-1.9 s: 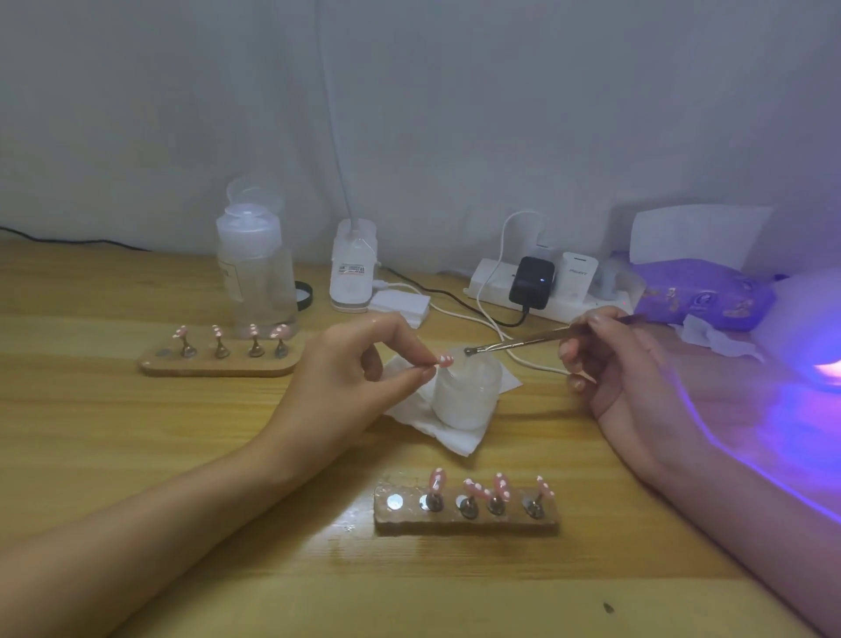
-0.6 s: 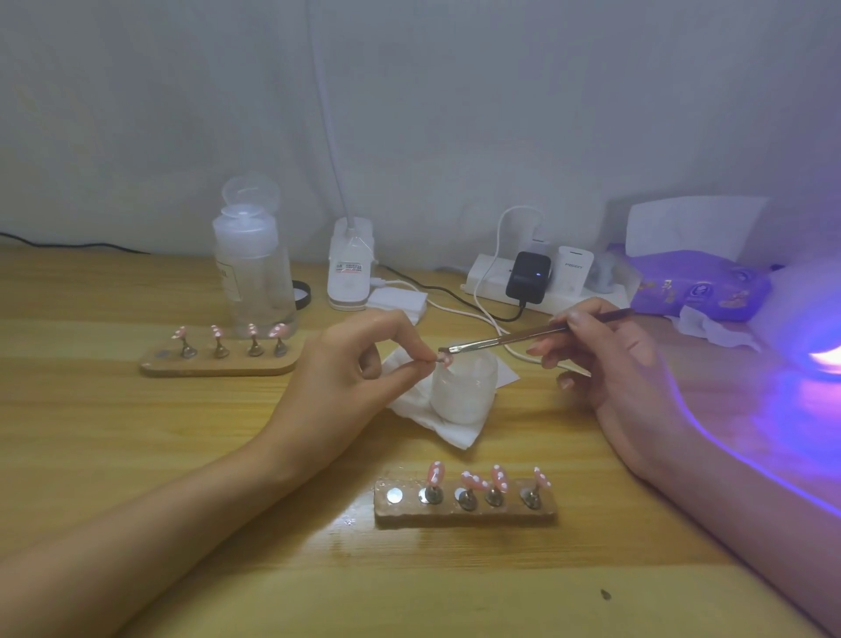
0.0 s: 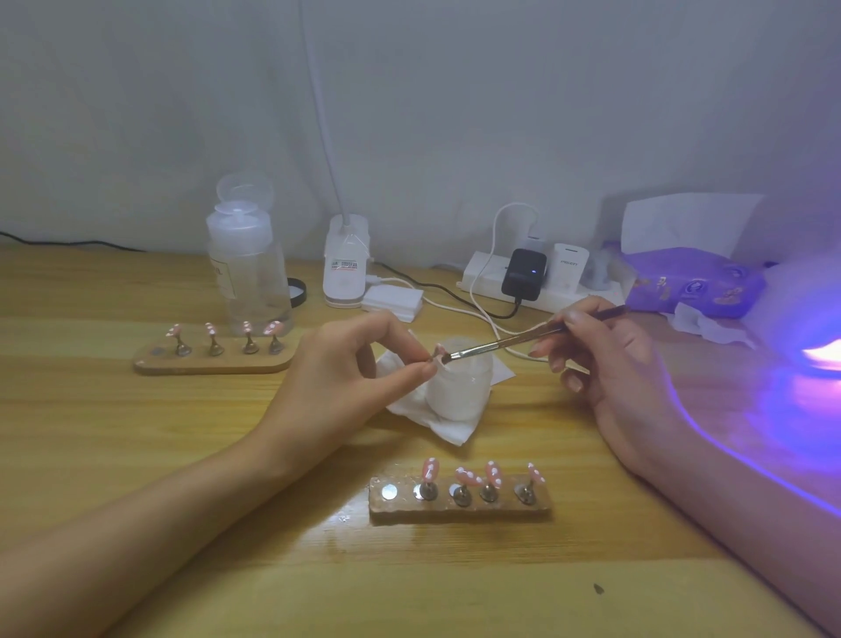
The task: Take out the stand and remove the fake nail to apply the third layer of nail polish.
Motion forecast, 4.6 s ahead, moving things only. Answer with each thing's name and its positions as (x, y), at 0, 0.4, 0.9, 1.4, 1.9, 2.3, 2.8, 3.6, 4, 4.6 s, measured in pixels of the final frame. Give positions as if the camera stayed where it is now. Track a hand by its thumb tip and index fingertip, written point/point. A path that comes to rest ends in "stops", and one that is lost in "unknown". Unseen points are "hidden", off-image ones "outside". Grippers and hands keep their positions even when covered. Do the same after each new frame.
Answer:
thin nail brush: (534, 334) (541, 325) (542, 331) (532, 329) (549, 331) (547, 323) (539, 324) (541, 328) (534, 330) (530, 330)
right hand: (563, 307)/(562, 323) (573, 305)/(573, 319) (570, 305)/(569, 320) (528, 308)/(529, 332) (582, 305)/(577, 320) (584, 300)/(570, 316) (576, 302)/(565, 317) (573, 306)/(572, 321) (570, 303)/(565, 320) (567, 304)/(560, 321)

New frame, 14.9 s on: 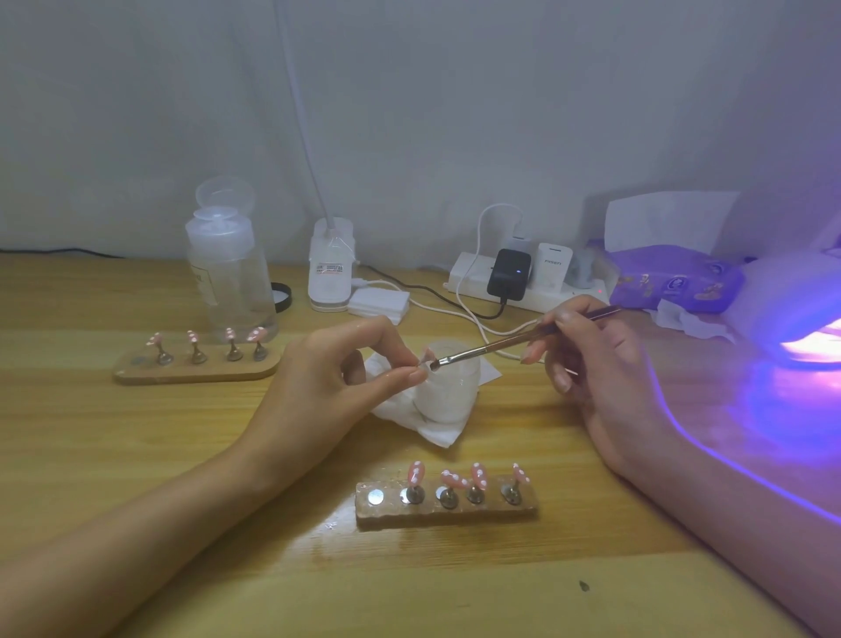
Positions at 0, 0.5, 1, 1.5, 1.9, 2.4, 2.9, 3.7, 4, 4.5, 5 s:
thin nail brush: (524, 338) (587, 317) (521, 336) (519, 328) (517, 331) (525, 332) (523, 330) (537, 327) (531, 334) (526, 332) (521, 336)
right hand: (554, 308)/(548, 325) (611, 281)/(613, 301) (555, 300)/(542, 324) (562, 295)/(546, 316) (560, 295)/(546, 318) (563, 299)/(554, 322) (564, 290)/(556, 316) (573, 295)/(565, 317) (559, 299)/(553, 323) (562, 294)/(553, 321) (554, 301)/(543, 325)

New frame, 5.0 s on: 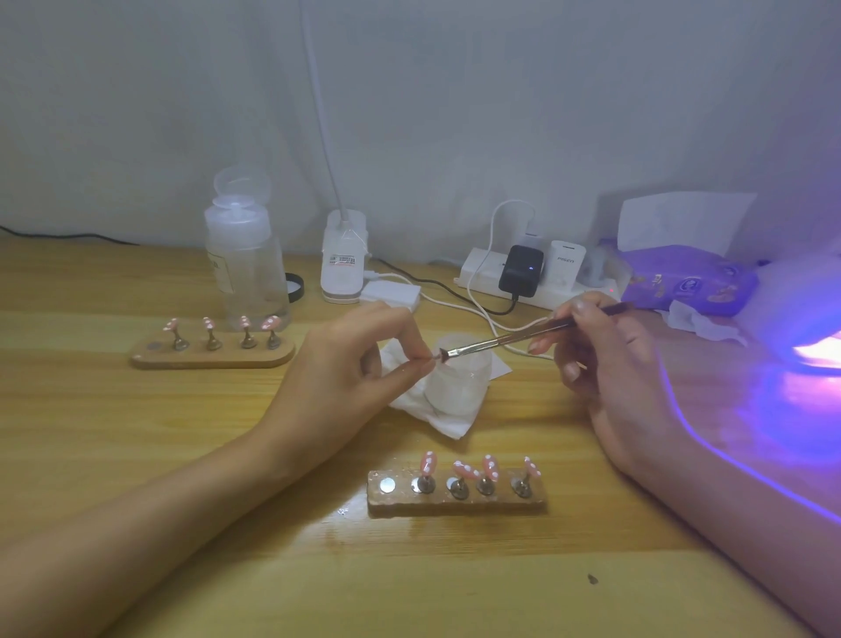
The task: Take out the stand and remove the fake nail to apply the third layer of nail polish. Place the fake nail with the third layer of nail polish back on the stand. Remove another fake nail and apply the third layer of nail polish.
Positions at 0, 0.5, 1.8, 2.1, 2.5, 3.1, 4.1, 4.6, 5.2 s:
thin nail brush: (534, 332) (539, 332) (554, 330) (554, 330) (552, 332) (560, 331) (529, 321) (553, 327) (541, 324)
pink fake nail on metal holder: (442, 357) (442, 357) (391, 469) stops
pink fake nail on metal holder: (427, 471) (427, 471) (427, 471) (427, 471) (428, 469) (393, 401) (428, 346) (430, 344) (439, 354)
left hand: (428, 366)/(416, 367) (430, 363)/(417, 371) (395, 492)/(400, 487) (398, 495)/(399, 472) (439, 490)/(430, 482) (420, 396)/(423, 414) (427, 355)/(425, 351) (426, 356)/(416, 318) (430, 363)/(425, 358)
right hand: (568, 297)/(557, 320) (577, 299)/(567, 318) (587, 295)/(579, 316) (588, 295)/(577, 316) (585, 297)/(575, 317) (593, 295)/(585, 307) (531, 289)/(541, 312) (588, 292)/(593, 314) (584, 289)/(581, 315)

